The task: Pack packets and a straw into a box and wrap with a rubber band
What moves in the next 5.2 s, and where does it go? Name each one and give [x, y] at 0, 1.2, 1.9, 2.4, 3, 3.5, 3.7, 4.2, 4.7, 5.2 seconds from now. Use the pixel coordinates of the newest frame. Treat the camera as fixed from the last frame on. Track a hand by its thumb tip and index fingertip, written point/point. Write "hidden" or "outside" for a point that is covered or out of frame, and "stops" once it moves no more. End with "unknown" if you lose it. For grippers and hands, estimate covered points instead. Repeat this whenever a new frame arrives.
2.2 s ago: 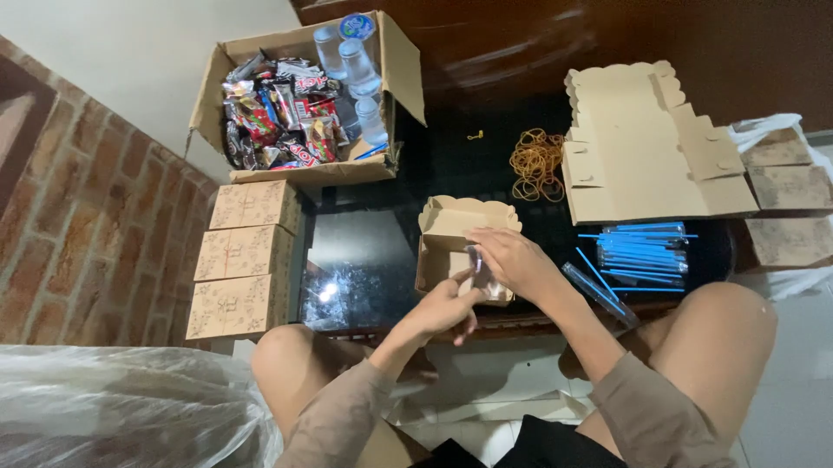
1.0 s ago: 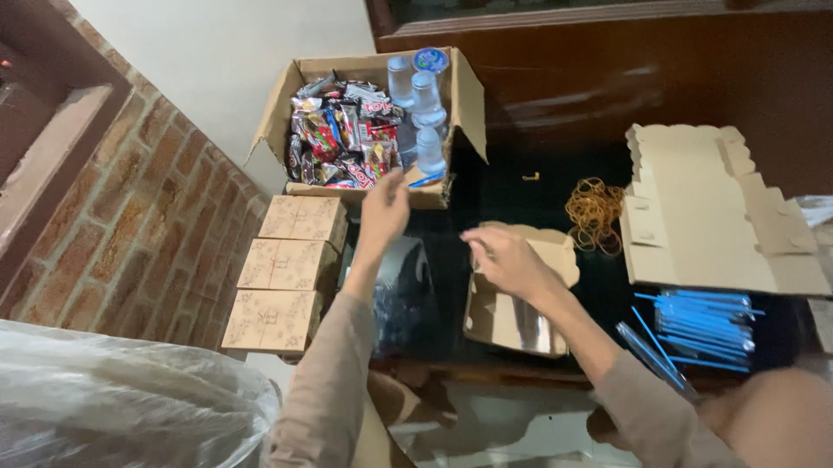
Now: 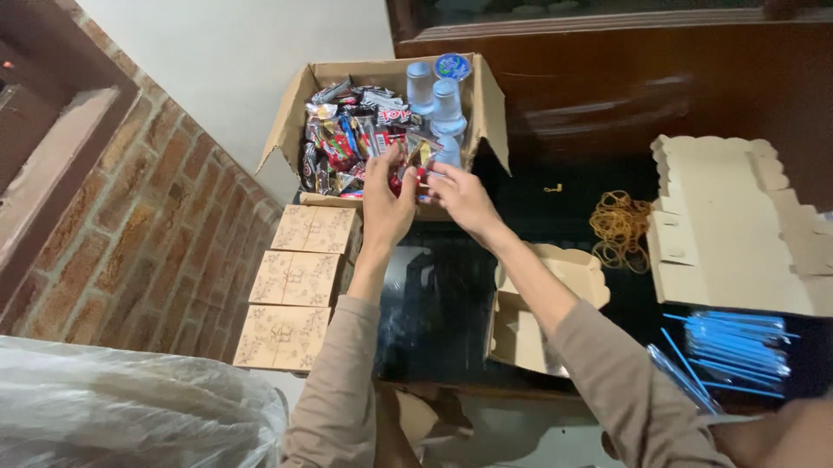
red snack packet: [415, 162] [536, 328] [522, 332] [526, 344] stops
black Top wafer packet: [379, 182] [379, 182] [379, 182] [379, 182] [381, 175] [396, 161] [430, 178] [563, 319] [547, 335] [541, 335]
left hand: [411, 172]/[400, 144] [515, 338]/[519, 331] [511, 350]/[527, 320] [422, 210]/[419, 189] [377, 189]/[377, 180] [399, 183]/[388, 158] [426, 200]/[423, 166] [527, 334]/[547, 314] [516, 329]/[520, 325] [504, 339]/[506, 333]
right hand: [424, 178]/[429, 167] [546, 348]/[543, 324] [538, 348]/[531, 347] [437, 215]/[429, 211] [390, 182]/[401, 175] [392, 172]/[396, 163] [422, 187]/[429, 171] [565, 330]/[561, 309] [563, 344]/[558, 332] [557, 342]/[556, 339]

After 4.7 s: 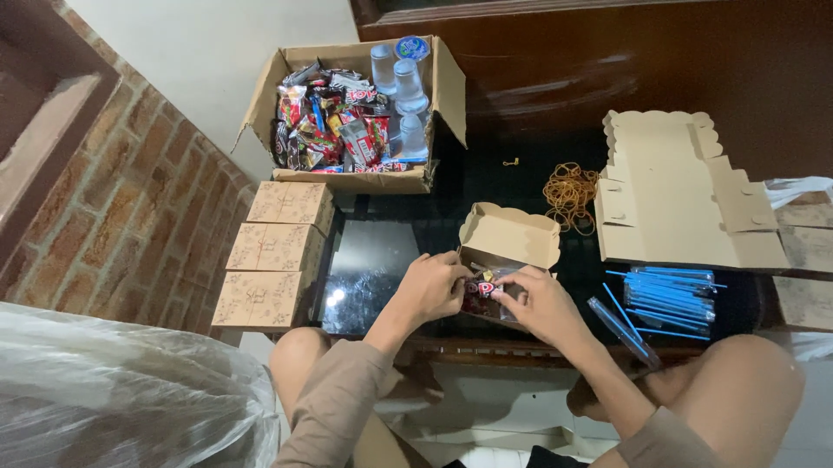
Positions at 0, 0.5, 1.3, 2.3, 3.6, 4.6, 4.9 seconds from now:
black Top wafer packet: [488, 287] [486, 289] [468, 291] hidden hidden hidden hidden
brown and yellow biscuit packet: hidden [290, 150] [290, 150] [290, 143] [488, 268] stops
left hand: [462, 284]/[468, 282] [454, 295]/[457, 290] [438, 244]/[449, 234] [319, 175]/[299, 154] [463, 264]/[471, 241] [463, 264]/[460, 238] [469, 263]/[458, 257]
right hand: [501, 294]/[498, 285] [499, 295]/[500, 293] [461, 261]/[464, 256] [296, 151]/[308, 144] [505, 275]/[515, 254] [542, 255]/[547, 253] [534, 279]/[548, 273]

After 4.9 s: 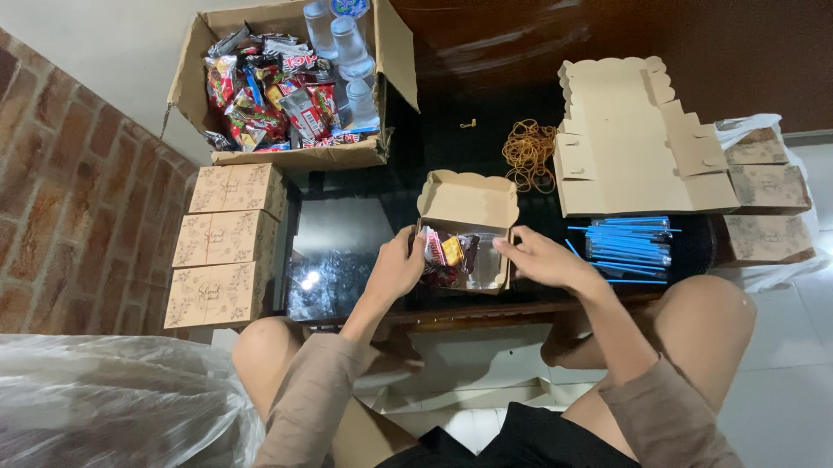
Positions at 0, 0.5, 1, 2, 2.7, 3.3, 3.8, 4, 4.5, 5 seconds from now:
kraft snack box with scalloped lid: [465, 244] [449, 226] stops
blue straw: hidden hidden hidden [589, 271] [575, 252] [502, 228] [458, 239] [456, 242] [461, 252] [459, 258]
left hand: [427, 236]/[418, 231] [425, 225]/[416, 226] [478, 244]/[474, 220] [578, 265]/[577, 248] [563, 250]/[567, 245] [498, 231]/[489, 215] [430, 245]/[428, 243] [428, 246]/[426, 245] [432, 263]/[431, 256] [427, 243]/[404, 214]
right hand: [494, 246]/[509, 237] [472, 234]/[481, 226] [556, 204]/[543, 202] [613, 302]/[621, 301] [592, 269]/[593, 270] [533, 234]/[527, 226] [491, 238]/[484, 228] [489, 241]/[479, 233] [492, 247]/[486, 243] [518, 221]/[505, 201]

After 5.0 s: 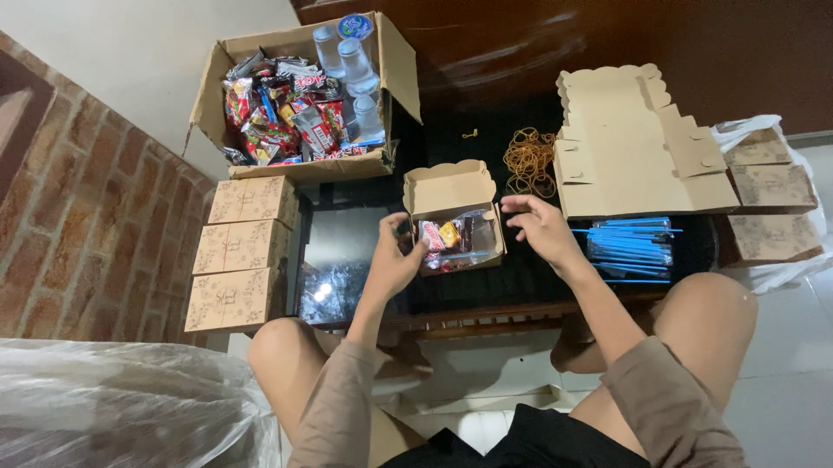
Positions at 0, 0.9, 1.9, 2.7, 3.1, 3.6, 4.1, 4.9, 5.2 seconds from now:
left hand: [427, 245]/[405, 218] [412, 215]/[414, 211] [412, 231]/[417, 214] [438, 285]/[422, 218] [436, 280]/[421, 233] [432, 282]/[421, 233] [424, 280]/[419, 240] [439, 290]/[419, 253] [445, 266]/[417, 252]
right hand: [514, 222]/[502, 203] [487, 206]/[490, 210] [497, 211]/[493, 205] [488, 278]/[481, 206] [492, 273]/[490, 223] [497, 273]/[489, 222] [504, 271]/[491, 222] [482, 270]/[491, 228] [474, 256]/[491, 222]

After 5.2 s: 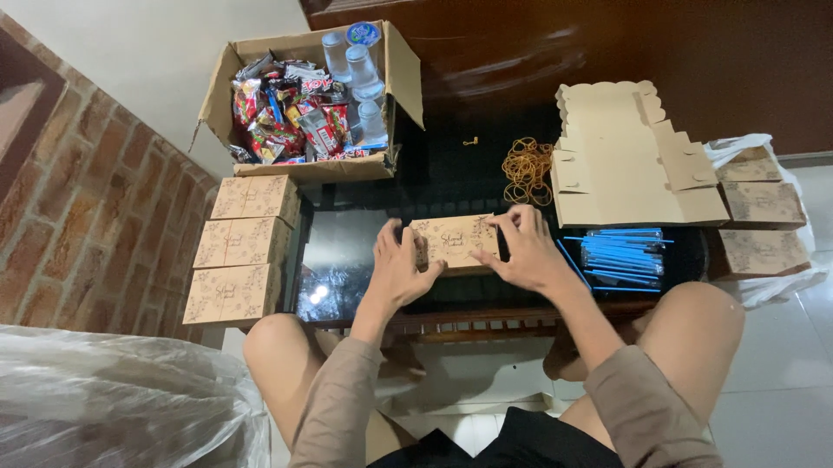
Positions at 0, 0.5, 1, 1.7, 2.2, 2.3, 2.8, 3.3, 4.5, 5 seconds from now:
kraft snack box with scalloped lid: [454, 243] [453, 240] [454, 241] [457, 244] [455, 243] [457, 244] [444, 247] [434, 251] stops
left hand: [444, 265]/[417, 251] [457, 262]/[461, 226] [434, 243]/[427, 209] [422, 231]/[410, 210] [424, 229]/[411, 210] [425, 228]/[412, 209] [417, 232]/[397, 201] [401, 234]/[387, 213] [511, 211]/[524, 180] [510, 215]/[523, 180]
right hand: [472, 256]/[491, 224] [452, 257]/[453, 222] [472, 243]/[471, 208] [487, 224]/[489, 197] [485, 224]/[488, 198] [485, 224]/[488, 198] [464, 236]/[472, 198] [456, 238]/[462, 201] [536, 213]/[534, 177] [538, 214]/[532, 175]

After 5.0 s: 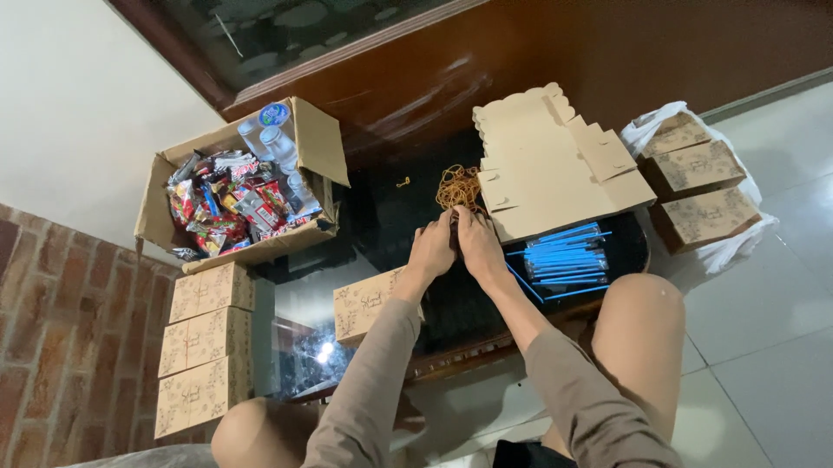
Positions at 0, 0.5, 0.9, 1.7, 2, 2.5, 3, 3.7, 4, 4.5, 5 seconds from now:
kraft snack box with scalloped lid: [374, 306] [374, 306] [374, 306] [374, 306] [374, 306] [374, 306] [375, 307] [357, 297] [358, 296] [360, 290] [362, 299]
rubber band: [454, 213] [443, 223] [448, 257] [455, 274] [462, 291] [450, 303] [428, 312] [400, 320] [401, 313] [386, 306] [387, 301]
left hand: [447, 248]/[452, 211] [445, 237]/[450, 231] [448, 268]/[443, 270] [478, 305]/[473, 294] [491, 328]/[482, 313] [489, 355]/[468, 322] [441, 357]/[436, 335] [391, 342]/[390, 357] [394, 332]/[394, 356] [378, 331]/[380, 356] [374, 326]/[380, 352]
right hand: [476, 239]/[458, 204] [449, 222]/[441, 215] [450, 256]/[450, 262] [457, 256]/[439, 262] [439, 270]/[437, 267] [422, 255]/[425, 262] [396, 277]/[398, 269] [376, 274]/[387, 280] [390, 262]/[400, 278] [379, 277]/[398, 264] [373, 278]/[386, 280]

